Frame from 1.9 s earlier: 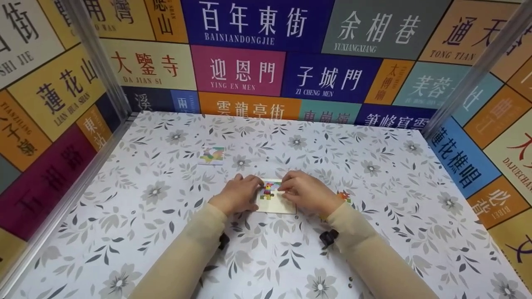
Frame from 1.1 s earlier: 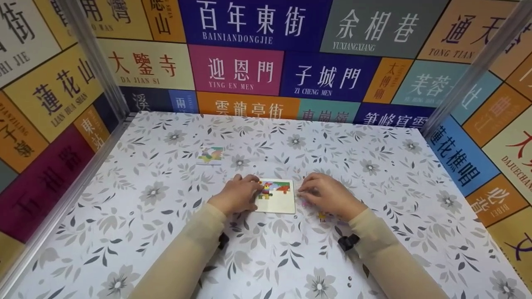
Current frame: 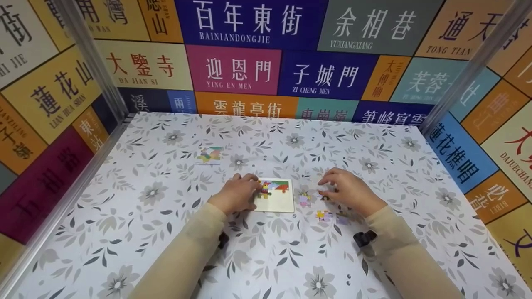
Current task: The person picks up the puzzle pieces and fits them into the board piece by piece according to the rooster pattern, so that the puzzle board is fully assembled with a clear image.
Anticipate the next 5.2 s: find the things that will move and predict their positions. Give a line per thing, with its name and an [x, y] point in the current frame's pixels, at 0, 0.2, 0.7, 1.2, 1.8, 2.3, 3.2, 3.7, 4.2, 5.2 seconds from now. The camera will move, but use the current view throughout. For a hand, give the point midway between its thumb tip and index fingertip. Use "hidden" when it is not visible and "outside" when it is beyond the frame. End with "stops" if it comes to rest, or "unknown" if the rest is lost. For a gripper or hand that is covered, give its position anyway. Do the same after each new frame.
green and dark puzzle piece: [326, 198] [324, 197] [325, 195] [325, 196] [325, 195] [324, 195] [321, 195] [317, 195] [310, 195] [290, 197]
right hand: [324, 186] [327, 188] [331, 192] [331, 194] [331, 191] [331, 192] [328, 192] [324, 192] [318, 192] [297, 193]

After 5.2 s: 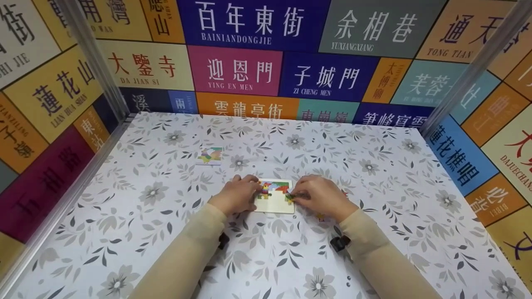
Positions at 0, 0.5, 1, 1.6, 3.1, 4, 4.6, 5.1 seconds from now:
green and dark puzzle piece: [290, 198] [280, 197] [273, 196] stops
right hand: [297, 194] [287, 195] [283, 193] [281, 193] [308, 193] [337, 190] [347, 193] [349, 194]

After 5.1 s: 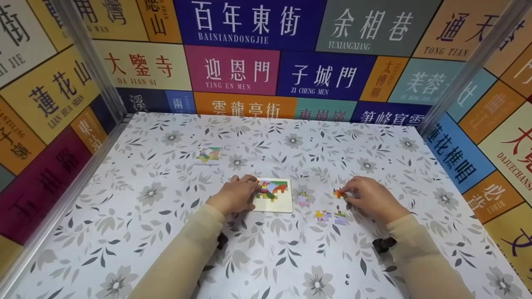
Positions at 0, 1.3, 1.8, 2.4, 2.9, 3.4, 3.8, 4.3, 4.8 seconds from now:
orange puzzle piece: [339, 194] [330, 192] [324, 193] [315, 193] [305, 193] [292, 193] [285, 194] stops
right hand: [347, 192] [338, 192] [333, 193] [325, 192] [315, 192] [302, 193] [294, 193] [291, 193] [289, 193]

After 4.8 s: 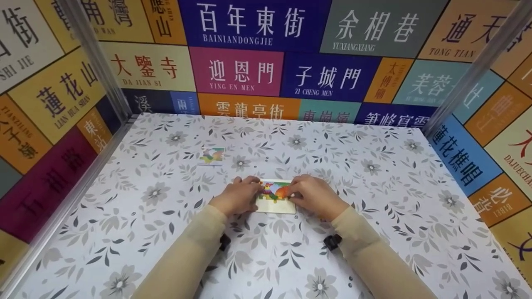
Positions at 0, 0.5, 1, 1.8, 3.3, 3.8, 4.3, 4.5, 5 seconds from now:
pink-purple and green puzzle piece: hidden hidden hidden hidden [306, 202] [303, 201] [295, 201] [290, 201] [281, 203]
right hand: [292, 195] [294, 196] [293, 196] [301, 194] [314, 201] [311, 200] [303, 200] [299, 201] [289, 203]

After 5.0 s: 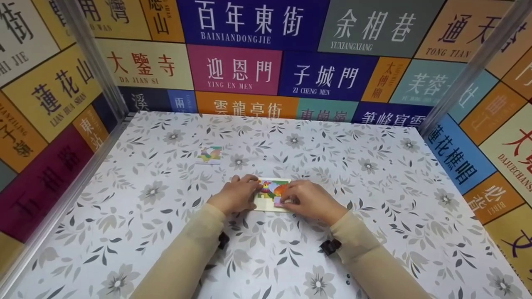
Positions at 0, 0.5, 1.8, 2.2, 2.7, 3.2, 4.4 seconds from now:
pink-purple and green puzzle piece: [279, 201] [268, 201] [261, 201] stops
right hand: [287, 201] [277, 201] [270, 202] [270, 202] [270, 202] [272, 201] [312, 199]

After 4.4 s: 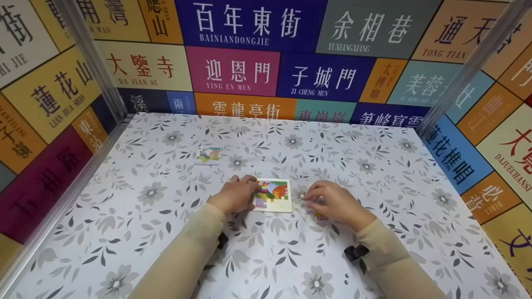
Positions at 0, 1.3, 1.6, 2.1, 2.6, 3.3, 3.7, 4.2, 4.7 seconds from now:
yellow and purple puzzle piece: [320, 216] [320, 215] [320, 216] [317, 211] [313, 210] [305, 206] [299, 202] [289, 201] [279, 203]
right hand: [310, 200] [324, 213] [326, 214] [324, 211] [319, 209] [310, 207] [305, 202] [295, 201] [288, 204]

